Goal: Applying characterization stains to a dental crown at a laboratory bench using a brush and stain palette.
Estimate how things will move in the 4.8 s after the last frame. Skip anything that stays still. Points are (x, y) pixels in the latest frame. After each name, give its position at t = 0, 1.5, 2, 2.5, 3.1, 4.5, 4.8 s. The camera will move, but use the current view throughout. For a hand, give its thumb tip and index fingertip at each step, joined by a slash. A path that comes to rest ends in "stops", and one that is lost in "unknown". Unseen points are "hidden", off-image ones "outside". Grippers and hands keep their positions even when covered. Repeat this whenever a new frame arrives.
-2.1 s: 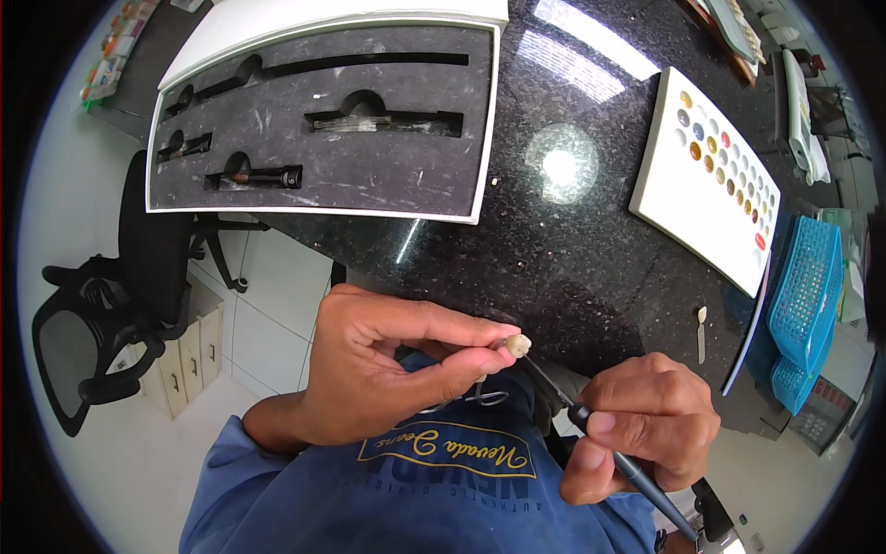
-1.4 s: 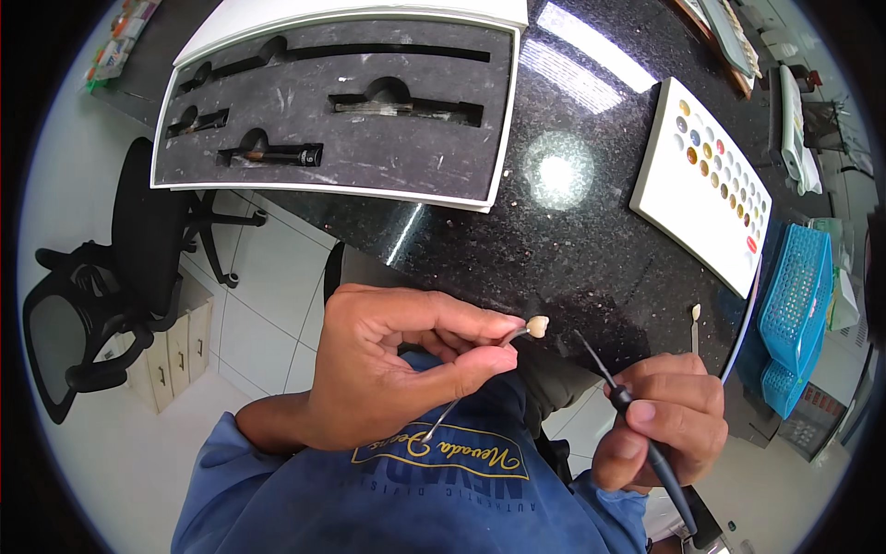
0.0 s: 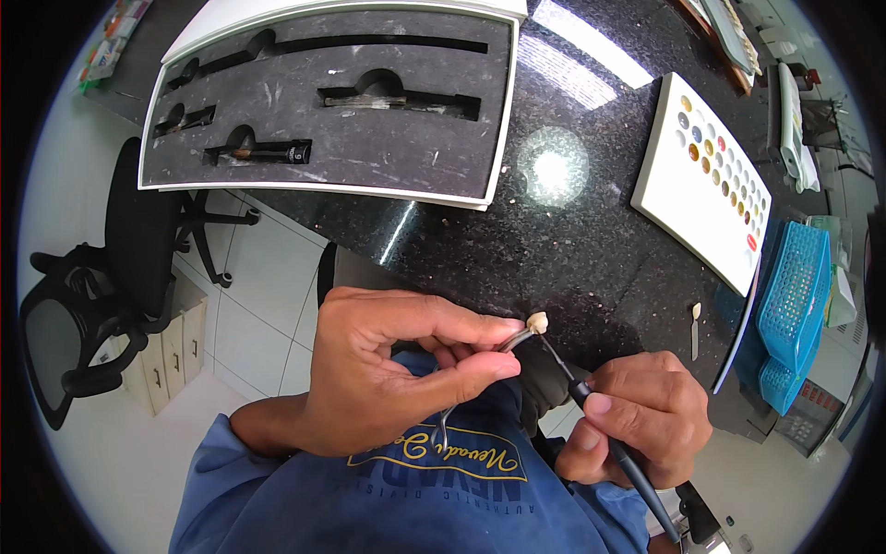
ivory dental crown: (537, 323) (539, 315) (536, 314) (536, 315) (534, 334) (601, 382) (616, 397)
steel ring-handled forceps: (491, 353) (490, 367) (489, 359) (492, 360) (484, 352) (547, 402) (566, 414)
black stain brush: (613, 438) (620, 467) (616, 437) (608, 447) (682, 439) (633, 502) (599, 454)
tooth shade tab: (695, 331) (695, 331) (695, 331) (695, 331) (695, 331) hidden (620, 421)
left hand: (506, 368)/(509, 327) (497, 351)/(501, 330) (496, 354)/(500, 329) (509, 362)/(508, 326) (497, 349)/(503, 328) (591, 390)/(588, 393) (608, 403)/(602, 408)
right hand: (555, 415)/(600, 399) (571, 438)/(592, 434) (573, 403)/(604, 397) (570, 413)/(596, 406) (630, 433)/(674, 412) (659, 472)/(665, 468) (610, 426)/(615, 425)

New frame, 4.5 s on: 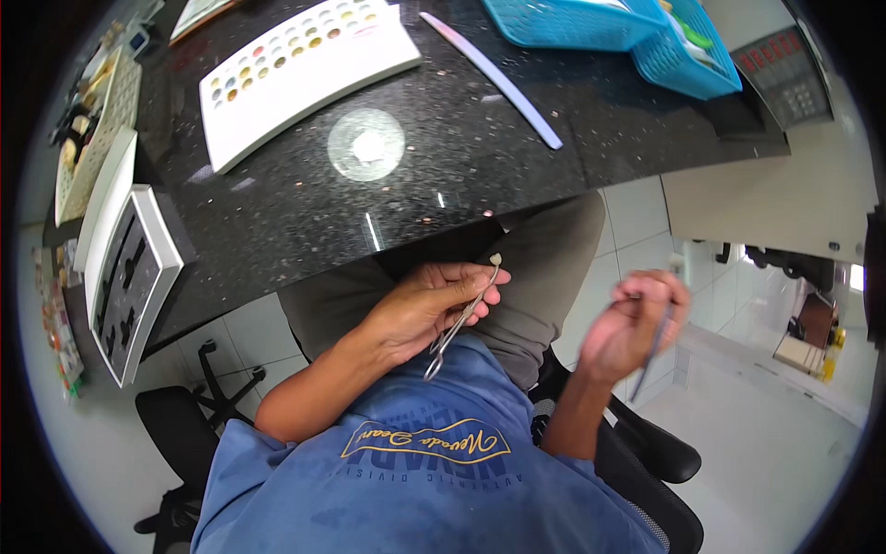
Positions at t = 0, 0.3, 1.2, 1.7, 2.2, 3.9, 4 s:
ivory dental crown: (496, 259) (530, 257) (444, 311) (394, 312) (267, 285) outside outside
steel ring-handled forceps: (458, 320) (488, 315) (430, 371) (401, 375) (311, 345) (524, 84) (556, 78)
black stain brush: (656, 339) (584, 320) (509, 203) (651, 72) (485, 63) (478, 107) (478, 107)
tooth shade tab: hidden (556, 274) (424, 154) (409, 146) stops
left hand: (485, 275)/(502, 278) (520, 270)/(534, 278) (440, 328)/(452, 327) (401, 374)/(413, 346) (324, 360)/(327, 307) (565, 89)/(499, 59) (594, 83)/(527, 57)
right hand: (654, 283)/(660, 273) (561, 286)/(566, 281) (469, 171)/(473, 147) (609, 84)/(600, 67) (561, 108)/(569, 95) unknown

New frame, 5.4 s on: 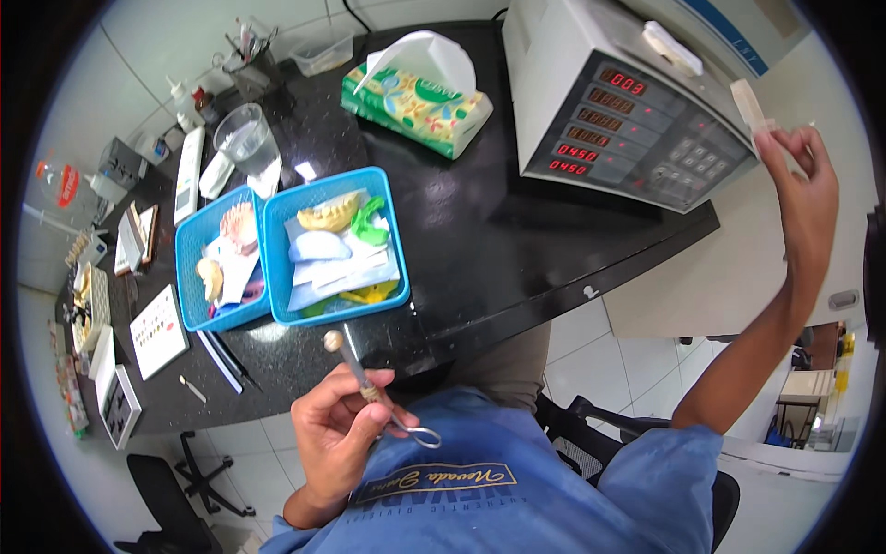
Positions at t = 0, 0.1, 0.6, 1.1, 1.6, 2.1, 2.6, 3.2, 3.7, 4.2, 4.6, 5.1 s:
ivory dental crown: (332, 341) (363, 323) (417, 302) (421, 291) (429, 286) (433, 291) (442, 301) (439, 319) (429, 319) (424, 318) (413, 318) (415, 309)
steel ring-handled forceps: (374, 397) (387, 384) (407, 377) (406, 358) (411, 368) (414, 364) (412, 361) (382, 372) (381, 374) (378, 376) (382, 375) (386, 372)
steel tweezers: (738, 193) (750, 205) (520, 278) (498, 411) (420, 350) (393, 338) (394, 366) (446, 294) (419, 305) (407, 310) (410, 312) (414, 305)
beige honeycomb firing tray: (749, 107) (694, 152) (484, 257) stops
left hand: (383, 403)/(384, 375) (391, 395)/(396, 369) (409, 393)/(423, 367) (413, 374)/(416, 342) (415, 386)/(427, 351) (418, 382)/(428, 352) (416, 378)/(417, 345) (375, 380)/(387, 360) (380, 384)/(384, 364) stops
right hand: (761, 135)/(784, 154) (708, 184)/(741, 195) (501, 277)/(532, 263) (509, 424)/(500, 443) (478, 344)/(467, 324) (442, 342)/(426, 320) (460, 355)/(446, 334) (530, 276)/(502, 260) (514, 298)/(482, 280) (504, 307)/(472, 286) (510, 302)/(472, 286) (500, 296)/(474, 281)

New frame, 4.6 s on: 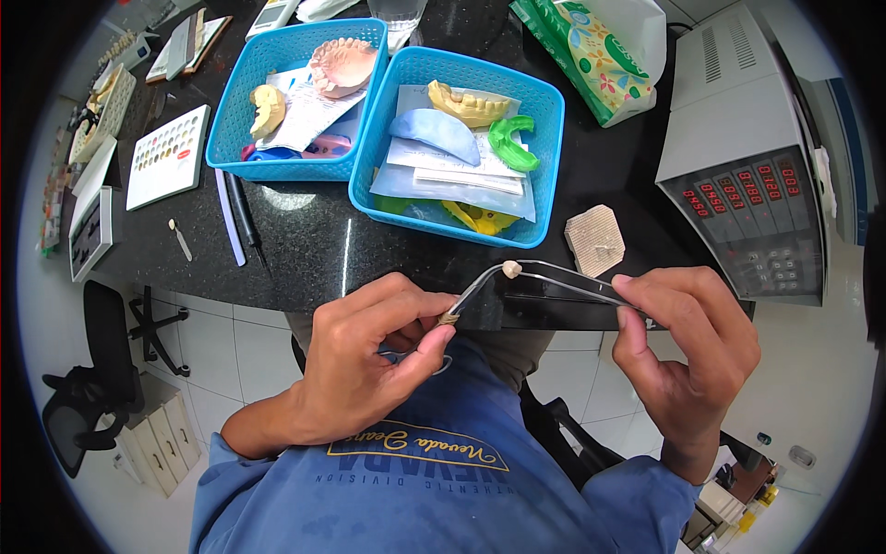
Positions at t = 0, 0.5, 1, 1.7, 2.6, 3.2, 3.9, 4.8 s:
ivory dental crown: (511, 269) (517, 260) (564, 234) (625, 248) (618, 248) (609, 253) stops
steel ring-handled forceps: (448, 319) (454, 318) (455, 310) (453, 309) (452, 320) (452, 327) (393, 370) (762, 267)
steel tweezers: (595, 287) (600, 279) (649, 258) (677, 261) (672, 260) (681, 228) (664, 229) (664, 229)
left hand: (444, 331)/(453, 300) (445, 331)/(459, 302) (446, 340)/(434, 331) (444, 335)/(432, 324) unknown
right hand: (643, 313)/(636, 284) (634, 301)/(637, 278) (678, 279)/(681, 255) (698, 275)/(696, 263) (687, 274)/(688, 259) (684, 250)/(684, 232) (610, 322)/(606, 306) (713, 366)/(681, 261)

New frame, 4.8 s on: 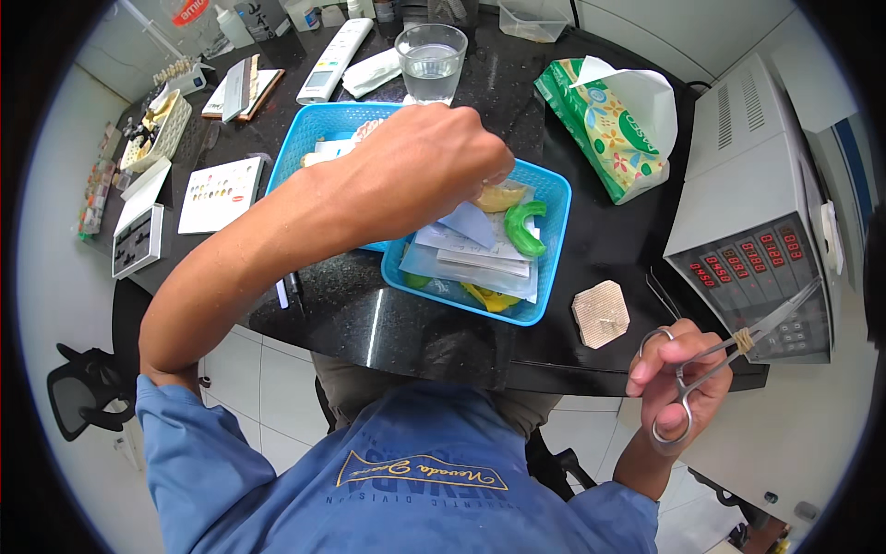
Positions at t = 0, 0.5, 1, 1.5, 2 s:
steel ring-handled forceps: (734, 346) (718, 285) (484, 262) (507, 206) (648, 140)
clear plastic bag with paper slip: (471, 252) (471, 252) (471, 252) (465, 225) (498, 199)
left hand: (468, 184)/(479, 170) (462, 157)/(471, 147) (331, 183)/(335, 164) (303, 222)/(312, 209) (426, 187)/(443, 188)
right hand: (672, 436)/(660, 340) (640, 344)/(657, 296) (535, 259)/(524, 243) (543, 237)/(540, 221) (586, 196)/(621, 201)

